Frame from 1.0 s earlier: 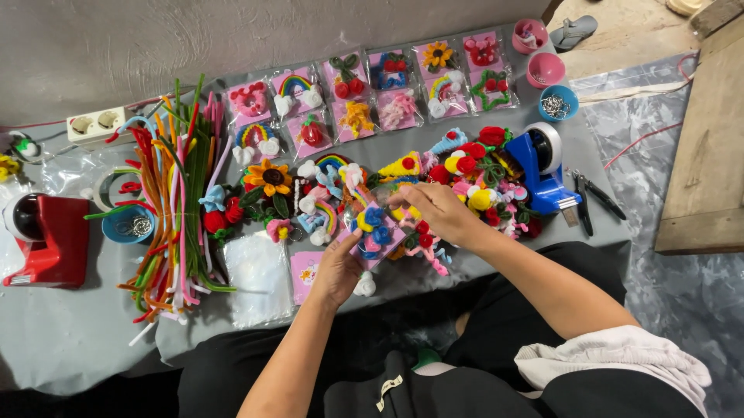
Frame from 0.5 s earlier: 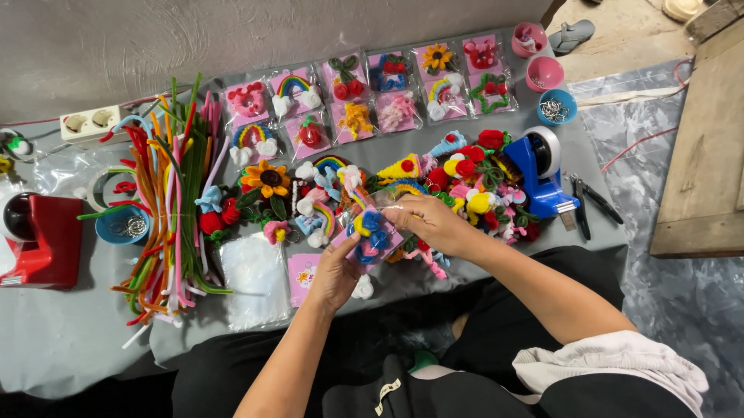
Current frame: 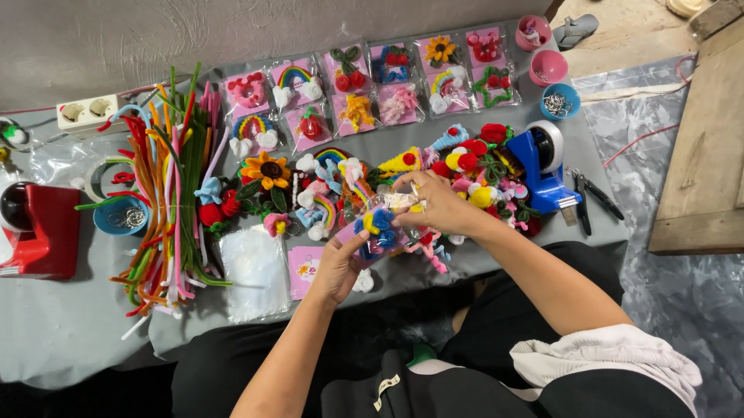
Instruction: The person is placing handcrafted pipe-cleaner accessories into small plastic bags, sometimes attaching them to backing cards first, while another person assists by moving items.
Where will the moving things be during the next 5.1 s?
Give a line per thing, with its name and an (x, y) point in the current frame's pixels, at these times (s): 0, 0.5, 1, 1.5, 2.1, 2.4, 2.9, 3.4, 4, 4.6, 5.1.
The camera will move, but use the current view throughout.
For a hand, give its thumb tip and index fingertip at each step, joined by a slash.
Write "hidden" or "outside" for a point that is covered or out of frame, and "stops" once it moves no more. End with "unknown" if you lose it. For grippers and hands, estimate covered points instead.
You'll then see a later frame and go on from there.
clear bag with blue bow accessory on pink card: (375, 230) (374, 231) (354, 215) (356, 217) (357, 219) (359, 221) (364, 224) (361, 222) (355, 215) (367, 208) (375, 195)
left hand: (368, 230)/(369, 223) (369, 232)/(369, 227) (339, 219)/(342, 215) (342, 219)/(345, 216) (344, 220)/(347, 218) (346, 222)/(348, 217) (355, 225)/(355, 220) (348, 222)/(352, 218) (343, 220)/(350, 218) (332, 210)/(343, 200) (349, 195)/(354, 187)
right hand: (395, 223)/(399, 218) (395, 223)/(400, 220) (401, 182)/(394, 171) (401, 177)/(391, 177) (403, 184)/(385, 205) (399, 202)/(392, 209) (396, 227)/(400, 226) (404, 176)/(385, 185) (405, 172)/(394, 160) (405, 175)/(403, 173) (407, 166)/(404, 162)

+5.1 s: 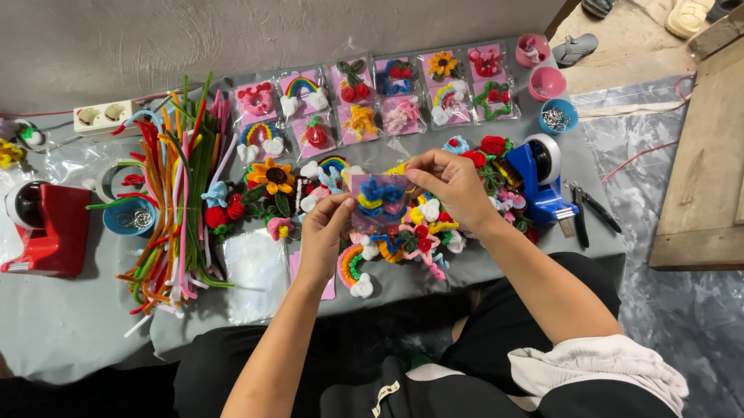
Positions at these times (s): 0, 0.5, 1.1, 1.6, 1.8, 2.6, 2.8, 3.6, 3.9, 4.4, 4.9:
clear bag with blue bow accessory on pink card: (379, 200) (372, 214) (357, 207) (373, 215) (379, 217) (386, 217) (376, 212) (377, 211) (372, 211) (369, 242) (390, 229)
left hand: (353, 200)/(358, 192) (367, 205)/(361, 195) (341, 195)/(345, 200) (360, 203)/(364, 194) (352, 200)/(355, 192) (353, 204)/(346, 197) (348, 204)/(350, 191) (354, 207)/(354, 203) (347, 203)/(349, 203) (379, 235)/(382, 238) (360, 211)/(371, 213)
right hand: (410, 172)/(407, 169) (394, 188)/(391, 183) (386, 223)/(386, 209) (390, 194)/(388, 185) (397, 190)/(394, 188) (405, 183)/(412, 179) (400, 194)/(398, 182) (404, 184)/(400, 185) (401, 190)/(398, 192) (388, 225)/(372, 207) (397, 213)/(395, 217)

